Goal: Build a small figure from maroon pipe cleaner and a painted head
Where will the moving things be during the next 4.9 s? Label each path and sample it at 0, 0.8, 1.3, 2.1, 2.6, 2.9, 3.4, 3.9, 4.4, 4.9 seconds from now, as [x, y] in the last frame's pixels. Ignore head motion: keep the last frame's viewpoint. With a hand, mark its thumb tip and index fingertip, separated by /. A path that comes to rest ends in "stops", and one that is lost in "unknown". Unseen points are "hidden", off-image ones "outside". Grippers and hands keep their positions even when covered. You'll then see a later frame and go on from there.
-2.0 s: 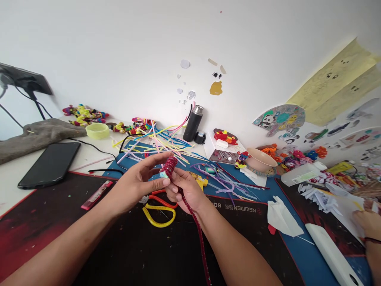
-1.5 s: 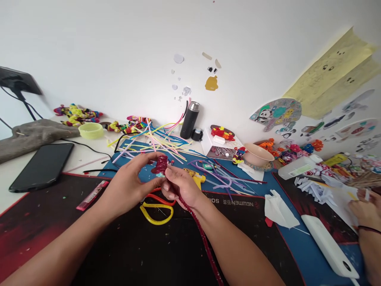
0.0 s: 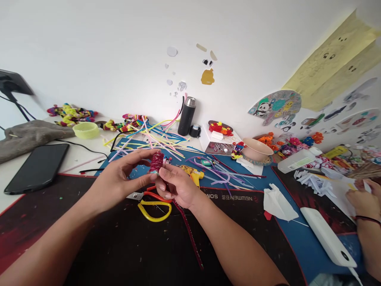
maroon pipe cleaner coil: [157, 162] [148, 159] [151, 162] [152, 162] [155, 162] stops
left hand: [160, 173]/[159, 152] [152, 167]/[150, 150] [152, 171]/[155, 151] [155, 170]/[158, 149] [160, 173]/[160, 152] [164, 173]/[163, 152] [163, 166]/[161, 154] [158, 164]/[157, 152] [155, 165]/[154, 152] [158, 168]/[156, 154]

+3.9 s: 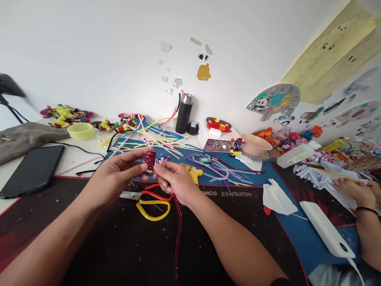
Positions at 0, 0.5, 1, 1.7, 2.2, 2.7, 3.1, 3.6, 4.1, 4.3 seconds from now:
maroon pipe cleaner coil: [150, 160] [151, 161] [152, 162] [154, 166] [155, 164] [158, 162] [151, 165] [146, 161] stops
left hand: [153, 163]/[153, 151] [151, 164]/[150, 151] [154, 168]/[152, 153] [152, 172]/[154, 156] [153, 170]/[156, 156] [153, 169]/[152, 148] [160, 177]/[160, 156] [154, 171]/[153, 151] stops
right hand: [152, 164]/[156, 177] [152, 164]/[158, 177] [153, 164]/[158, 176] [154, 169]/[156, 173] [156, 169]/[154, 172] [154, 165]/[164, 168] [149, 171]/[160, 170] [149, 169]/[158, 171] stops

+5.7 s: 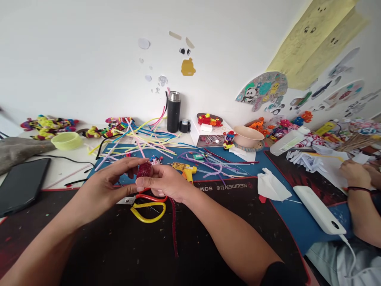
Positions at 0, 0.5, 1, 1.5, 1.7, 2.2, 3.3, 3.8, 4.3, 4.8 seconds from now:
maroon pipe cleaner coil: [144, 172] [137, 170] [134, 167] [136, 165] [138, 164] [145, 164] [134, 166] [137, 165] [142, 164] [138, 169]
left hand: [145, 183]/[146, 162] [141, 180]/[140, 159] [136, 178]/[134, 157] [139, 174]/[135, 150] [139, 172]/[137, 152] [142, 174]/[143, 151] [135, 174]/[132, 156] [137, 174]/[137, 154] [140, 173]/[145, 155] [139, 183]/[141, 158]
right hand: [128, 185]/[143, 179] [133, 181]/[144, 179] [136, 177]/[148, 179] [134, 175]/[146, 179] [135, 175]/[142, 179] [138, 174]/[150, 178] [136, 172]/[145, 181] [136, 173]/[143, 183] [143, 168]/[148, 181] [131, 179]/[137, 183]

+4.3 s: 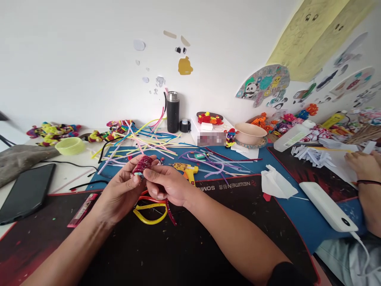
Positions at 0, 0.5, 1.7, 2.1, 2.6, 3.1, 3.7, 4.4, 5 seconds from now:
maroon pipe cleaner coil: [142, 166] [139, 172] [131, 170] [134, 170] [136, 166] [140, 165] [141, 169] [137, 171] [134, 170]
left hand: [139, 175]/[145, 157] [139, 186]/[142, 160] [132, 179]/[130, 161] [132, 178]/[131, 160] [136, 174]/[132, 155] [138, 173]/[137, 154] [144, 183]/[142, 155] [144, 181]/[141, 161] [142, 179]/[137, 160]
right hand: [141, 171]/[149, 183] [131, 182]/[138, 186] [137, 173]/[145, 182] [135, 175]/[143, 185] [138, 171]/[143, 185] [143, 170]/[145, 182] [137, 176]/[145, 178] [130, 178]/[144, 180] [134, 174]/[146, 180]

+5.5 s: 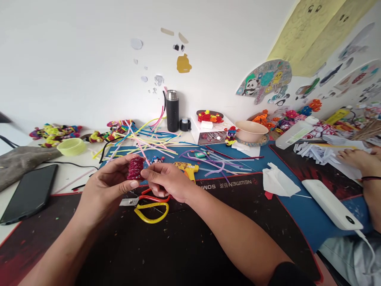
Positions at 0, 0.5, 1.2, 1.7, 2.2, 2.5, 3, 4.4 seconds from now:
maroon pipe cleaner coil: [135, 168] [141, 169] [134, 170] [133, 168] [136, 167] [140, 166] [142, 171] [132, 171]
left hand: [140, 179]/[134, 157] [145, 183]/[145, 157] [142, 179]/[141, 159] [140, 176]/[136, 156] [142, 178]/[134, 155] [138, 175]/[138, 155] [140, 185]/[141, 158] [135, 182]/[131, 160]
right hand: [135, 175]/[146, 180] [133, 180]/[146, 182] [134, 174]/[146, 179] [136, 170]/[147, 179] [136, 172]/[146, 181] [138, 175]/[150, 179] [130, 182]/[143, 185] [131, 179]/[144, 185]

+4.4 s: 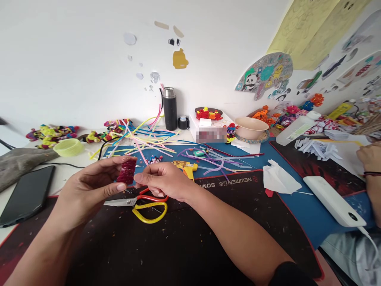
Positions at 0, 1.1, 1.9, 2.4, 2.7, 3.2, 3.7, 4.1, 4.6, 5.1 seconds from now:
maroon pipe cleaner coil: [127, 172] [136, 170] [130, 173] [131, 172] [130, 171] [132, 169] [136, 172] [138, 171] [134, 170] [131, 168]
left hand: [131, 183]/[126, 160] [135, 185]/[134, 158] [137, 184]/[135, 163] [137, 184]/[134, 163] [136, 182]/[132, 161] [137, 179]/[130, 158] [137, 180]/[137, 158] [145, 182]/[141, 158] [143, 180]/[139, 159] [138, 179]/[134, 157]
right hand: [126, 179]/[141, 185] [127, 178]/[139, 182] [128, 175]/[144, 181] [130, 172]/[145, 179] [130, 171]/[144, 179] [132, 169]/[146, 177] [136, 168]/[138, 184] [131, 173]/[142, 180] [130, 172]/[143, 180] [133, 167]/[146, 176]

